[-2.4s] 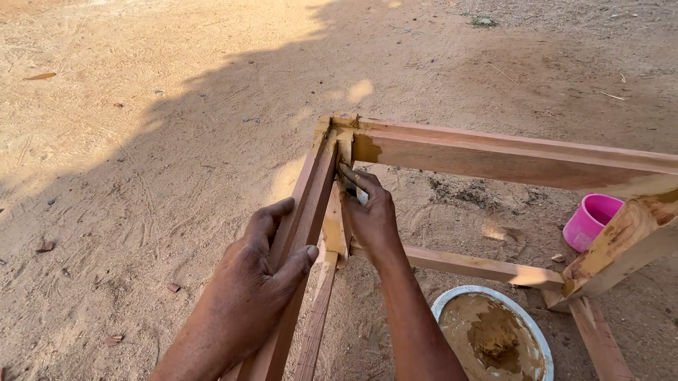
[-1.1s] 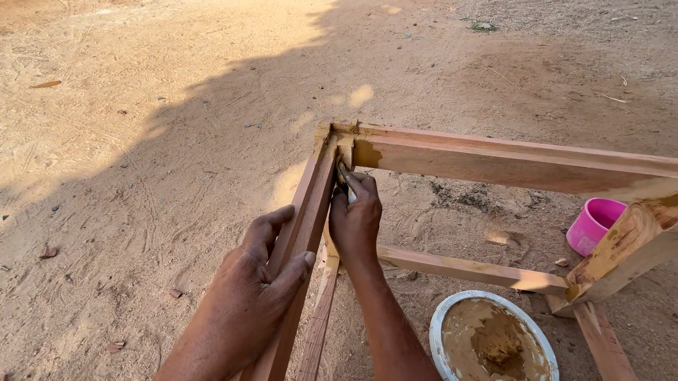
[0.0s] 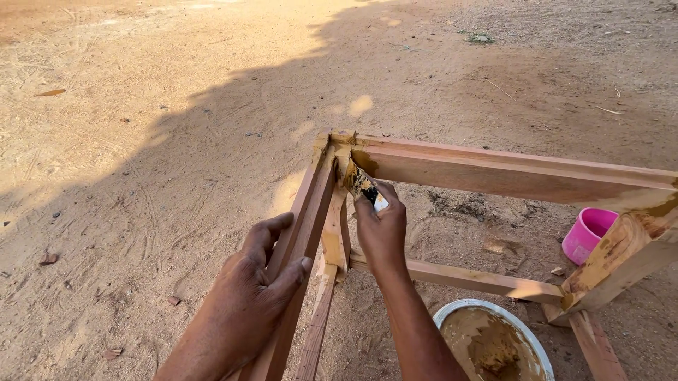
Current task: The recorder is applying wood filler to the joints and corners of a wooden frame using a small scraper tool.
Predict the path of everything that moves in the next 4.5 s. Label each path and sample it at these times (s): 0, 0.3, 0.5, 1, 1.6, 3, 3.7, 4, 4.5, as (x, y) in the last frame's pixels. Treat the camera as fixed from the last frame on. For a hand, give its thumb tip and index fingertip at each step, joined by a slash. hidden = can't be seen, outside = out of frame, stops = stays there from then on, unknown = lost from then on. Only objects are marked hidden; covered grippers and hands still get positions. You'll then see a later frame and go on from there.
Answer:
small blue and white putty scraper: (364, 186) (349, 179) (349, 179) (357, 196) (367, 161) (374, 208) (367, 182) (366, 180) (363, 203)
right hand: (356, 201)/(363, 185) (350, 195)/(358, 181) (351, 189)/(355, 170) (357, 207)/(348, 195) (363, 179)/(373, 160) (374, 215)/(377, 203) (362, 188)/(362, 178) (362, 184)/(363, 178) (367, 208)/(364, 195)

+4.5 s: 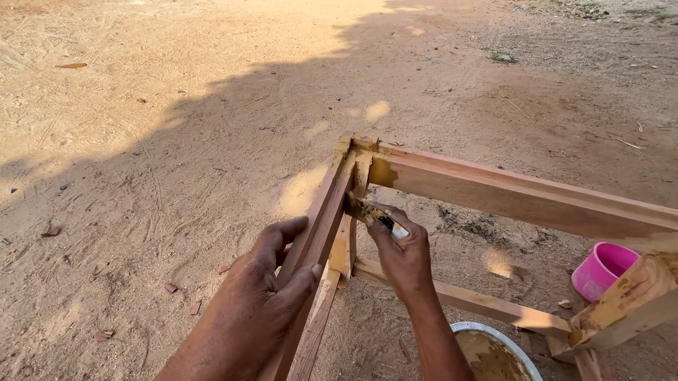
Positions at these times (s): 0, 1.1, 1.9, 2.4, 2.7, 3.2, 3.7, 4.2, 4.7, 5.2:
small blue and white putty scraper: (374, 215) (378, 196) (393, 194) (407, 217) (393, 247) (372, 277) (378, 281) (367, 293) (358, 245) (358, 234)
left hand: (312, 268)/(303, 234) (308, 263)/(297, 231) (307, 267)/(296, 233) (307, 284)/(295, 247) (311, 282)/(297, 245) (315, 278)/(301, 238) (315, 279)/(301, 239) (317, 288)/(303, 239) (320, 282)/(307, 241) (323, 283)/(306, 246)
right hand: (378, 221)/(376, 207) (375, 191)/(376, 190) (393, 206)/(392, 199) (400, 232)/(397, 212) (399, 248)/(402, 240) (387, 274)/(377, 266) (383, 279)/(376, 272) (363, 294)/(365, 275) (339, 271)/(346, 248) (320, 264)/(350, 231)

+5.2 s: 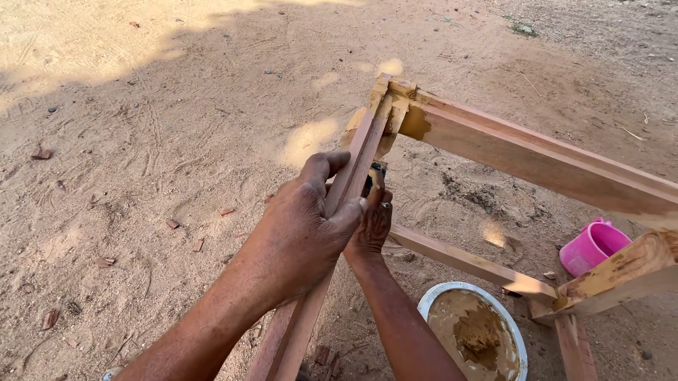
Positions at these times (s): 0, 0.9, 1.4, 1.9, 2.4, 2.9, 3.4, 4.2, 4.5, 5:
small blue and white putty scraper: (375, 178) (374, 179) (373, 180) (367, 187) (363, 214) (388, 204) (379, 201) (387, 191) (394, 170) (381, 183)
right hand: (333, 202)/(368, 173) (329, 222)/(363, 201) (325, 199)/(365, 169) (331, 202)/(363, 181) (353, 224)/(365, 204) (392, 210)/(383, 206) (376, 204)/(375, 191) (385, 199)/(382, 187) (390, 178)/(387, 170) (376, 196)/(385, 174)

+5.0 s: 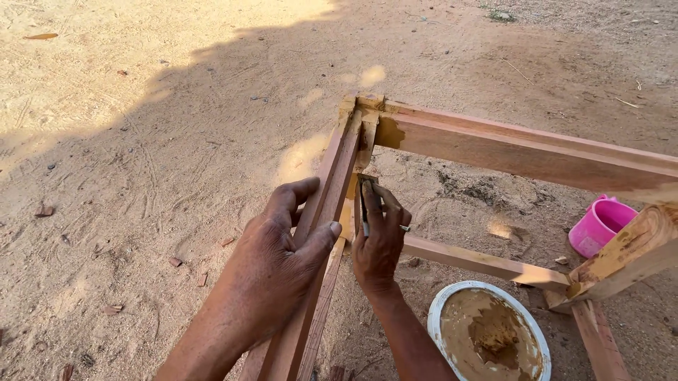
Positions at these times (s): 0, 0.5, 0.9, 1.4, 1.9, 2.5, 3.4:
small blue and white putty scraper: (367, 199) (359, 187) (351, 206) (359, 199) (368, 198) (378, 197) (413, 245)
right hand: (364, 213)/(369, 190) (323, 202)/(347, 177) (324, 221)/(349, 196) (335, 221)/(352, 187) (314, 224)/(342, 199) (378, 205)/(380, 185) (412, 254)/(412, 239)

